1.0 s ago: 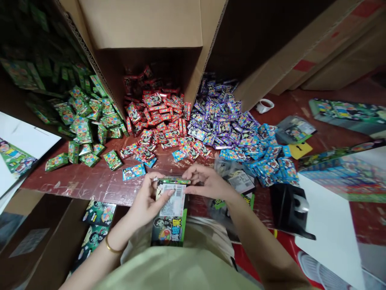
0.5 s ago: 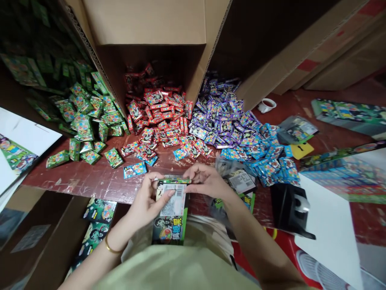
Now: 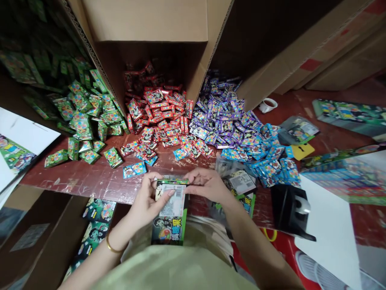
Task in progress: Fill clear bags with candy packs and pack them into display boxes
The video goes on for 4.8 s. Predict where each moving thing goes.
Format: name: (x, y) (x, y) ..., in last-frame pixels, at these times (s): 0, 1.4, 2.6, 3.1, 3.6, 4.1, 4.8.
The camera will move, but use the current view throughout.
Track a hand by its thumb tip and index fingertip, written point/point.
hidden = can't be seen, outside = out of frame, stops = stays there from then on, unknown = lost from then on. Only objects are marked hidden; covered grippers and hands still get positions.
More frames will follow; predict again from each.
clear bag with green and black printed card: (170, 212) (180, 218) (127, 204) (146, 225) (149, 209) (164, 204) (195, 172)
left hand: (171, 193)/(162, 180) (173, 181)/(167, 179) (134, 164)/(127, 161) (167, 183)/(163, 182) (173, 177)/(166, 167) (194, 187)/(187, 165) (182, 182)/(178, 168)
right hand: (186, 194)/(192, 185) (190, 188)/(187, 183) (195, 180)/(192, 176) (188, 177)/(182, 170) (192, 166)/(198, 151) (188, 177)/(190, 153) (209, 196)/(217, 176)

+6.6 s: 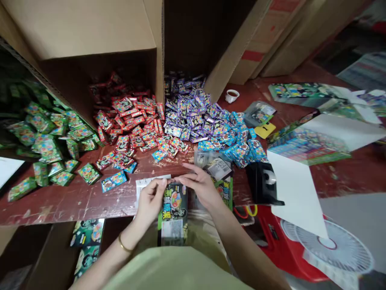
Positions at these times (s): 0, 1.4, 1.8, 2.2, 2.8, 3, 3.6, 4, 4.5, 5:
clear bag with green and black printed card: (174, 213) (167, 189) (332, 143) (321, 146) hidden hidden hidden hidden hidden hidden
clear bag with green and black printed card: (216, 172) (216, 172) (216, 172) (216, 172) (215, 176) (216, 180) (194, 193) (201, 187) (191, 207) (191, 217)
left hand: (169, 181)/(170, 185) (167, 186)/(154, 167) unknown
right hand: (178, 180)/(181, 166) (193, 203)/(190, 190) (363, 156)/(355, 149) (334, 152)/(332, 149) (291, 153)/(292, 144) (225, 167)/(229, 156) (206, 183)/(211, 164) (208, 187)/(201, 183) (205, 184)/(209, 178) (213, 177)/(208, 181)

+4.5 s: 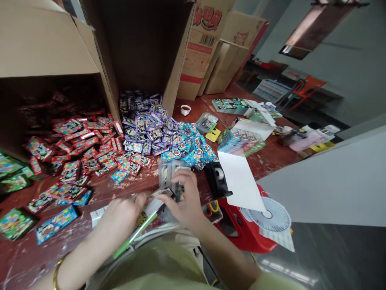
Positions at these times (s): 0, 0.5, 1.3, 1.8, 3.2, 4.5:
clear bag with green and black printed card: (144, 223) (140, 234) (137, 197) (139, 205) (126, 222) (109, 226)
left hand: (137, 201)/(147, 200) (144, 205)/(142, 214) (138, 172)/(142, 174) (128, 184)/(130, 190) (121, 195)/(132, 200) (104, 201)/(108, 204)
right hand: (156, 195)/(161, 188) (161, 186)/(158, 191) (145, 204)/(151, 197) (146, 195)/(139, 192) (143, 170)/(142, 151) (144, 149)/(151, 147)

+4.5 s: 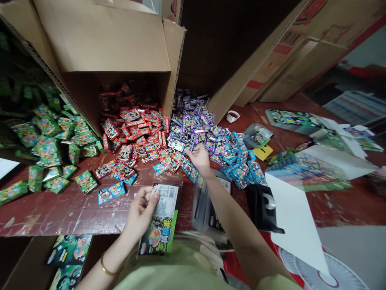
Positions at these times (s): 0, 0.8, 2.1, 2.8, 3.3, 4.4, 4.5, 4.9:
clear bag with green and black printed card: (160, 219) (153, 226) (141, 226) (144, 230) (138, 231) (112, 237) (116, 233) (139, 217)
green candy pack: (87, 181) (87, 181) (87, 181) (87, 181) (87, 181) (91, 158) (116, 155) (151, 163)
purple candy pack: (192, 147) (170, 180) hidden hidden hidden hidden hidden hidden
red candy pack: hidden hidden (174, 160) (150, 174) (140, 182) hidden hidden hidden
left hand: (157, 193)/(156, 195) (160, 202)/(152, 185) (143, 196)/(138, 189) (147, 199)/(141, 190) (139, 200)/(129, 193) (109, 215)/(94, 212) (113, 209)/(101, 205) (140, 189)/(130, 183)
right hand: (188, 150)/(195, 150) (167, 173)/(164, 168) (174, 162)/(177, 156) (149, 175)/(148, 161) (145, 182)/(145, 174) (92, 159)/(85, 163) (119, 146)/(109, 161) (145, 160)/(153, 146)

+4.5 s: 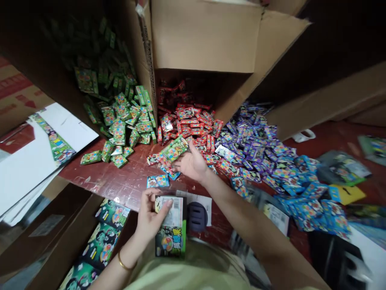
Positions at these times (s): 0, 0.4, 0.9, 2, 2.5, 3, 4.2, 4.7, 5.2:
clear bag with green and black printed card: (171, 226) (193, 220) (201, 238) (200, 244) (200, 238) (203, 241) (202, 240) (202, 238) (200, 246)
green candy pack: (174, 150) (212, 169) (209, 192) (200, 193) (205, 195) (206, 203) (205, 202) hidden hidden
left hand: (168, 201)/(158, 193) (197, 191)/(185, 182) (204, 206)/(190, 187) (203, 211)/(194, 202) (205, 209)/(192, 184) (205, 212)/(198, 201) (201, 211)/(194, 199) (202, 209)/(189, 191) (202, 212)/(199, 205)
right hand: (181, 143)/(168, 154) (211, 166)/(217, 151) (217, 195)/(211, 187) (200, 204)/(206, 197) (214, 198)/(209, 190) (214, 212)/(212, 203) (219, 217)/(222, 208) (217, 213)/(221, 200) (210, 214)/(209, 211)

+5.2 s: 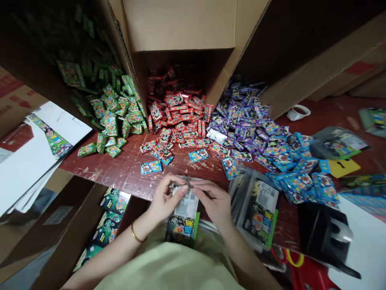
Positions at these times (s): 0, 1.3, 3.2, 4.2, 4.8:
clear bag with green and black printed card: (183, 213) (176, 207) (215, 177) (220, 225) (219, 224)
left hand: (185, 185)/(183, 181) (171, 177)/(168, 180) (175, 186)/(178, 168) (218, 196)/(208, 184) (221, 190)/(216, 187)
right hand: (193, 187)/(193, 185) (191, 175)/(191, 176) (238, 162)/(237, 152) (226, 206)/(245, 191) (235, 195)/(238, 177)

